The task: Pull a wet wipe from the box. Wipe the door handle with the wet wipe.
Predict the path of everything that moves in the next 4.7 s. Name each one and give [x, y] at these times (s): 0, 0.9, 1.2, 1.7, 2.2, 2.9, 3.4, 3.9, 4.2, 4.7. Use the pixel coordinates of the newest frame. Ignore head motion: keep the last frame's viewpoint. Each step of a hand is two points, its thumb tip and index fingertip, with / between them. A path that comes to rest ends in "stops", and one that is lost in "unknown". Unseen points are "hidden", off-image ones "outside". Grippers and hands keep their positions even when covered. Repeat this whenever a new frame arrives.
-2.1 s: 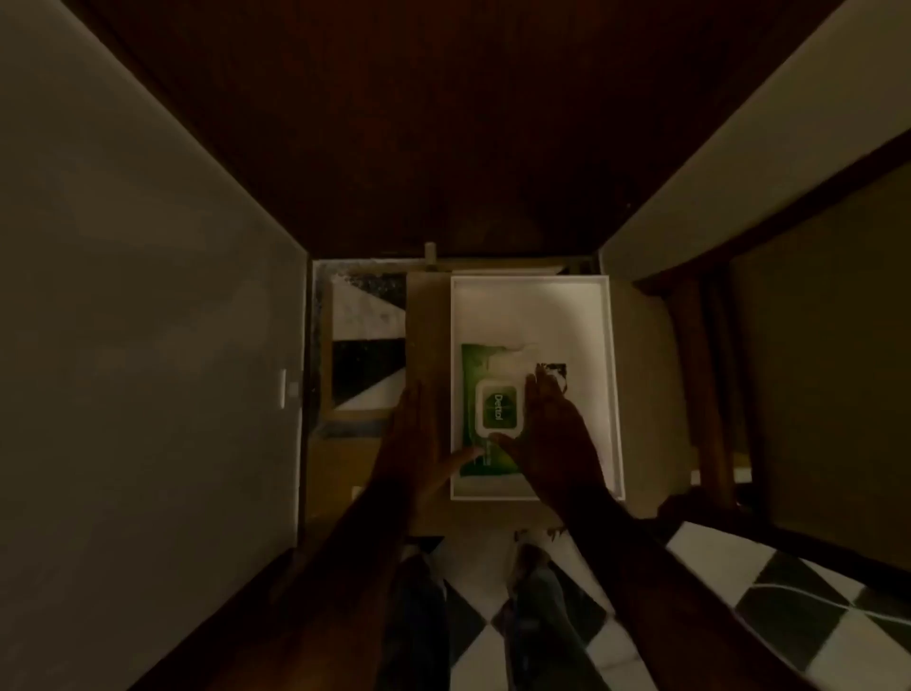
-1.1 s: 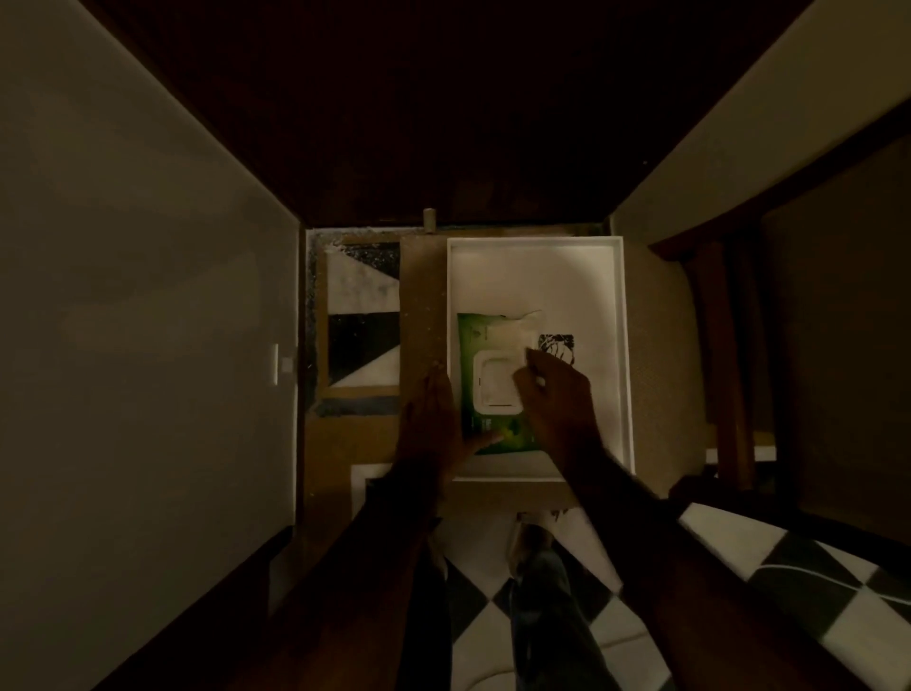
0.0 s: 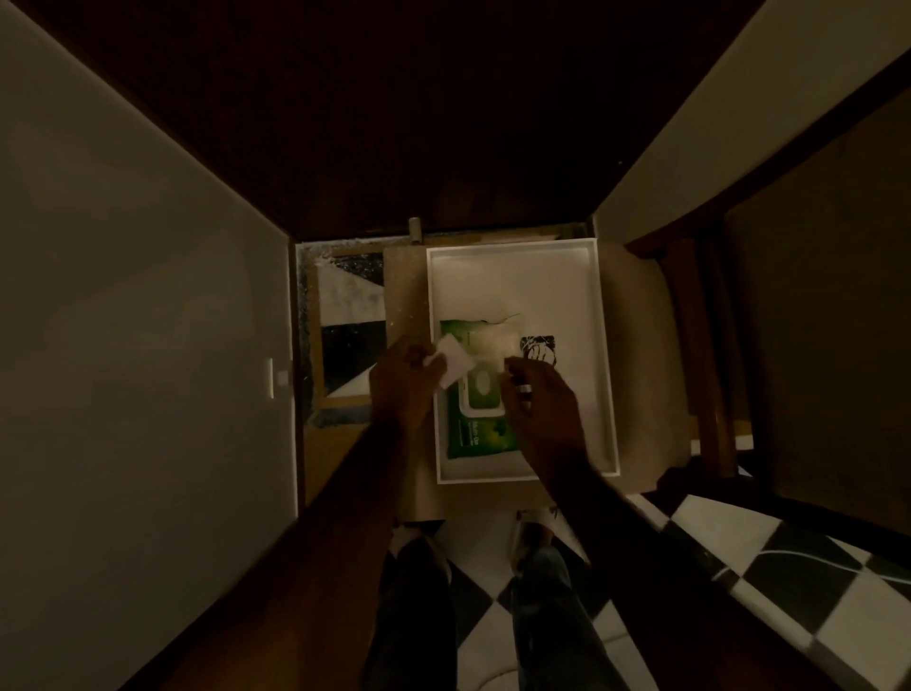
white wet wipe: [451, 360] [393, 236] outside hidden hidden hidden hidden hidden hidden hidden
green wet wipe pack with flip lid: [483, 388] [484, 418] [484, 418] hidden hidden hidden hidden hidden hidden hidden
left hand: [439, 356]/[431, 351] [371, 253]/[378, 243] outside unknown
right hand: [498, 382]/[498, 368] [411, 244]/[394, 240] [302, 4]/outside unknown

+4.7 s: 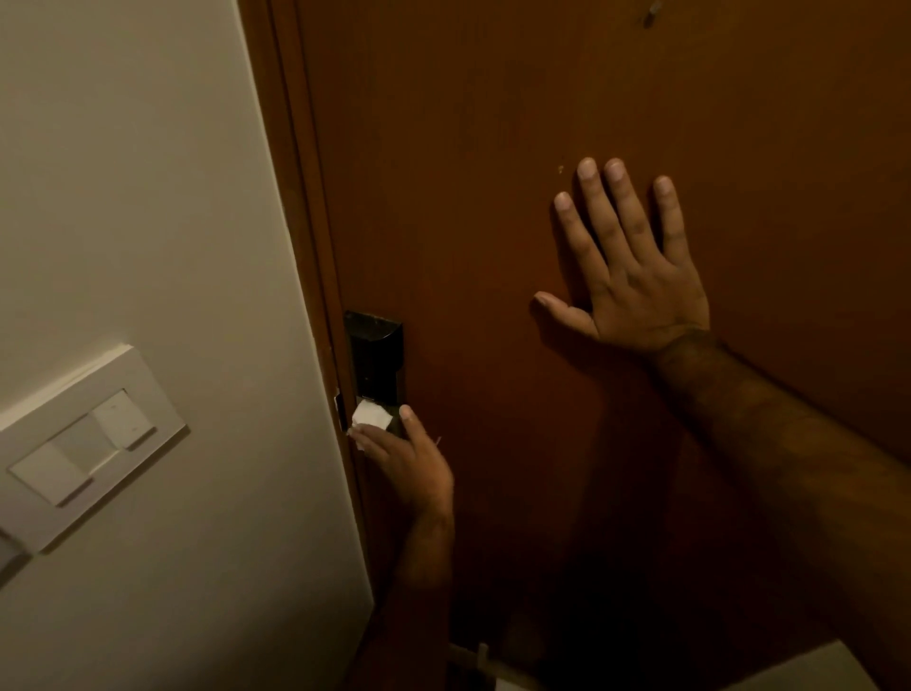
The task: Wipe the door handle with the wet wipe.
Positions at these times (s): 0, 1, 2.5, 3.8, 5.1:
white wet wipe: [372, 416] [389, 430] [430, 444] [408, 449] [384, 457]
left hand: [407, 405]/[361, 419] [465, 439]/[375, 432] [398, 494]/[410, 432] [484, 472]/[403, 448] [384, 482]/[377, 457]

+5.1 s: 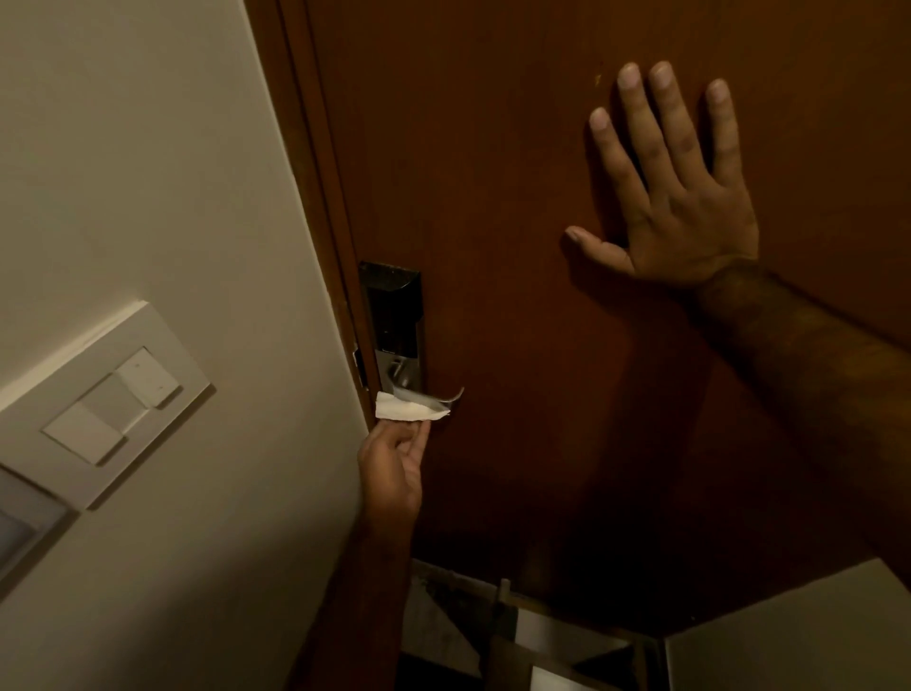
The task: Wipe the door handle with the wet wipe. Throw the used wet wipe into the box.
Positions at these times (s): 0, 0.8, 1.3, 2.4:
white wet wipe: [408, 409] [429, 526] [474, 593] outside
left hand: [411, 434]/[401, 409] [419, 537]/[410, 502] [452, 585]/[461, 566] [557, 689]/[552, 682]
right hand: [576, 219]/[620, 96] [525, 328]/[551, 261] [498, 571]/[488, 558] outside

